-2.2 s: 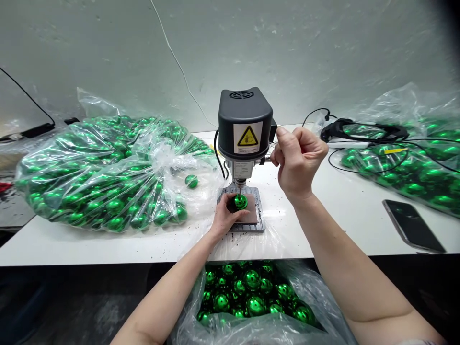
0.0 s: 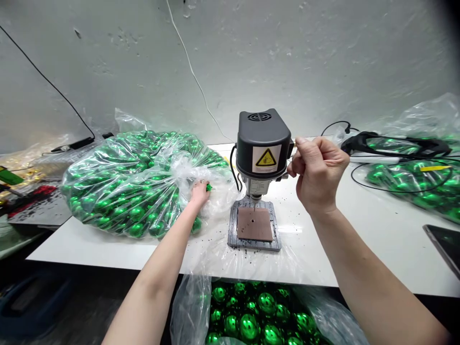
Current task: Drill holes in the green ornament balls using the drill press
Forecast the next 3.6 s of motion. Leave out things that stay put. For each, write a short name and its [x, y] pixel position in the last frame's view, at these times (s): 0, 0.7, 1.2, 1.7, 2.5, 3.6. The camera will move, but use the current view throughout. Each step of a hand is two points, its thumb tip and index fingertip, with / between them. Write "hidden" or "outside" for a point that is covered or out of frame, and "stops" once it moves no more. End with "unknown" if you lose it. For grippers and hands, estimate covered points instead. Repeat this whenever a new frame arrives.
shiny green ornament ball: [207, 188] [240, 215] [251, 215] stops
left hand: [210, 193]/[211, 186] [247, 222]/[239, 206] [258, 223]/[249, 208] [260, 223]/[255, 207] [260, 224]/[250, 211] [258, 224]/[248, 211]
right hand: [295, 140]/[308, 167] [298, 135]/[309, 165] [298, 139]/[310, 166] [298, 138]/[311, 166] [301, 160]/[310, 187] [297, 154]/[309, 180]

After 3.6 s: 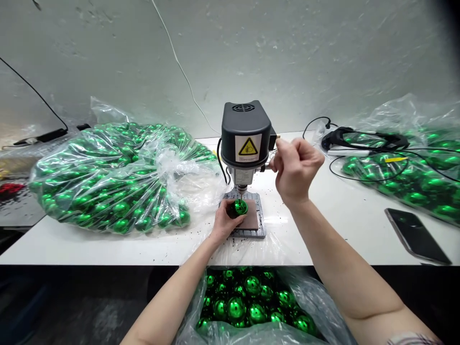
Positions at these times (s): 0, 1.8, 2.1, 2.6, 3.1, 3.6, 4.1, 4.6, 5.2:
shiny green ornament ball: hidden [204, 178] [198, 188] [228, 210] [236, 203] [237, 204] [238, 203] [237, 202] [242, 206]
left hand: [245, 215]/[236, 203] [210, 173]/[208, 175] [194, 181]/[199, 181] [229, 211]/[226, 198] [241, 211]/[235, 196] [242, 212]/[238, 197] [242, 211]/[238, 195] [240, 210]/[236, 193] [248, 214]/[241, 199]
right hand: [278, 145]/[288, 170] [275, 129]/[284, 156] [276, 130]/[286, 157] [278, 126]/[289, 155] [278, 111]/[286, 141] [278, 111]/[287, 140] [278, 112]/[288, 141] stops

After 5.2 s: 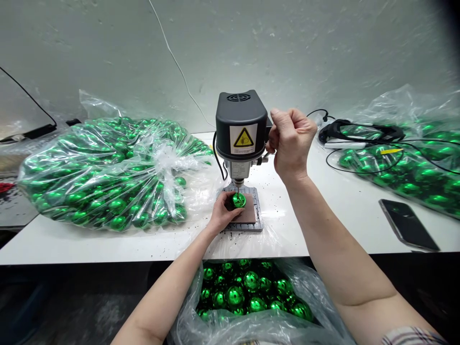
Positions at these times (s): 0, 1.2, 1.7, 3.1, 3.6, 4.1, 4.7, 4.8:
drill press feed lever: [269, 151] [266, 161] [266, 166] [266, 154] stops
left hand: [244, 209]/[237, 193] [243, 207]/[237, 194] [243, 207]/[236, 194] [183, 185]/[185, 182] [190, 186]/[187, 184] unknown
right hand: [274, 103]/[285, 135] [272, 152]/[284, 175] [265, 178]/[282, 196] [270, 122]/[283, 148] stops

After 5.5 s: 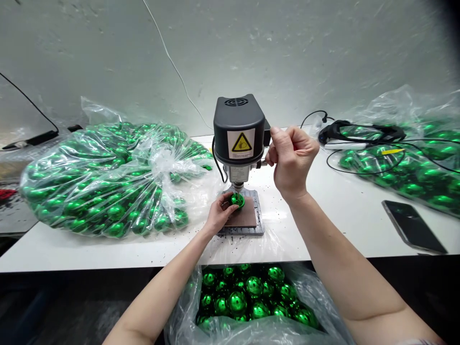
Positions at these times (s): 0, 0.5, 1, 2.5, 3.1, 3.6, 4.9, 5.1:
shiny green ornament ball: [237, 200] [239, 204] [238, 205] [237, 205] [254, 307] stops
left hand: [238, 206]/[234, 193] [244, 213]/[236, 197] [243, 213]/[237, 197] [244, 211]/[232, 203] [193, 191]/[195, 190] [183, 177]/[183, 177] [238, 207]/[232, 194] [242, 211]/[237, 196]
right hand: [272, 129]/[283, 156] [273, 130]/[283, 158] [273, 141]/[284, 167] [269, 129]/[283, 153] [267, 124]/[281, 149] [267, 124]/[278, 149] [271, 126]/[283, 153] [271, 126]/[284, 154]

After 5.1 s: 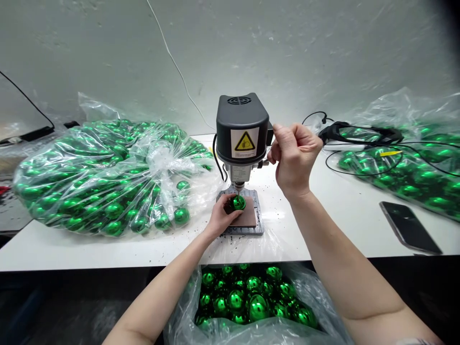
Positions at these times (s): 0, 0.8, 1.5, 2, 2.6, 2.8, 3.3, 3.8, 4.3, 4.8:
drill press feed lever: [270, 159] [268, 162] [268, 155] [267, 166] [268, 171] [267, 169] [267, 159] [266, 159] [268, 160] [270, 161]
shiny green ornament ball: [238, 203] [238, 203] [238, 204] [237, 204] [237, 204] [238, 204] [238, 278] stops
shiny green ornament ball: hidden hidden hidden hidden hidden hidden hidden hidden [210, 194] [234, 199]
left hand: [242, 211]/[237, 196] [244, 211]/[238, 196] [243, 210]/[236, 198] [243, 210]/[236, 198] [244, 210]/[236, 199] [243, 210]/[234, 199] [226, 220]/[225, 219] [196, 181]/[191, 179] [212, 191]/[208, 182] [237, 203]/[231, 192]
right hand: [275, 125]/[287, 153] [275, 133]/[286, 160] [277, 109]/[284, 139] [274, 149]/[286, 177] [269, 181]/[286, 200] [272, 174]/[286, 196] [273, 126]/[284, 155] [274, 126]/[283, 156] [276, 125]/[284, 156] [277, 129]/[285, 158]

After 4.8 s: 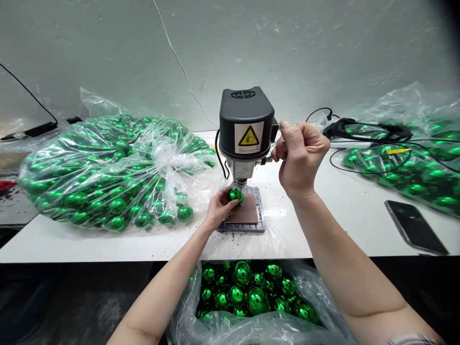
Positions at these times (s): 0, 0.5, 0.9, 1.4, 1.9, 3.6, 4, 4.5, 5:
drill press feed lever: [274, 157] [274, 158] [274, 158] [272, 161] [271, 166] [269, 152] [271, 152] [272, 154] [275, 155]
shiny green ornament ball: hidden hidden hidden hidden hidden [196, 169] [200, 173] [219, 198] [229, 197]
left hand: [238, 200]/[233, 188] [242, 207]/[237, 192] [245, 207]/[239, 195] [244, 207]/[237, 196] [244, 207]/[237, 196] [197, 170]/[196, 167] [206, 176]/[201, 169] [214, 193]/[217, 186] [233, 201]/[227, 188]
right hand: [282, 124]/[289, 154] [282, 123]/[291, 155] [281, 125]/[290, 157] [280, 147]/[291, 175] [271, 178]/[290, 196] [277, 117]/[285, 148] [277, 118]/[285, 146] [280, 119]/[288, 149] [280, 119]/[288, 149]

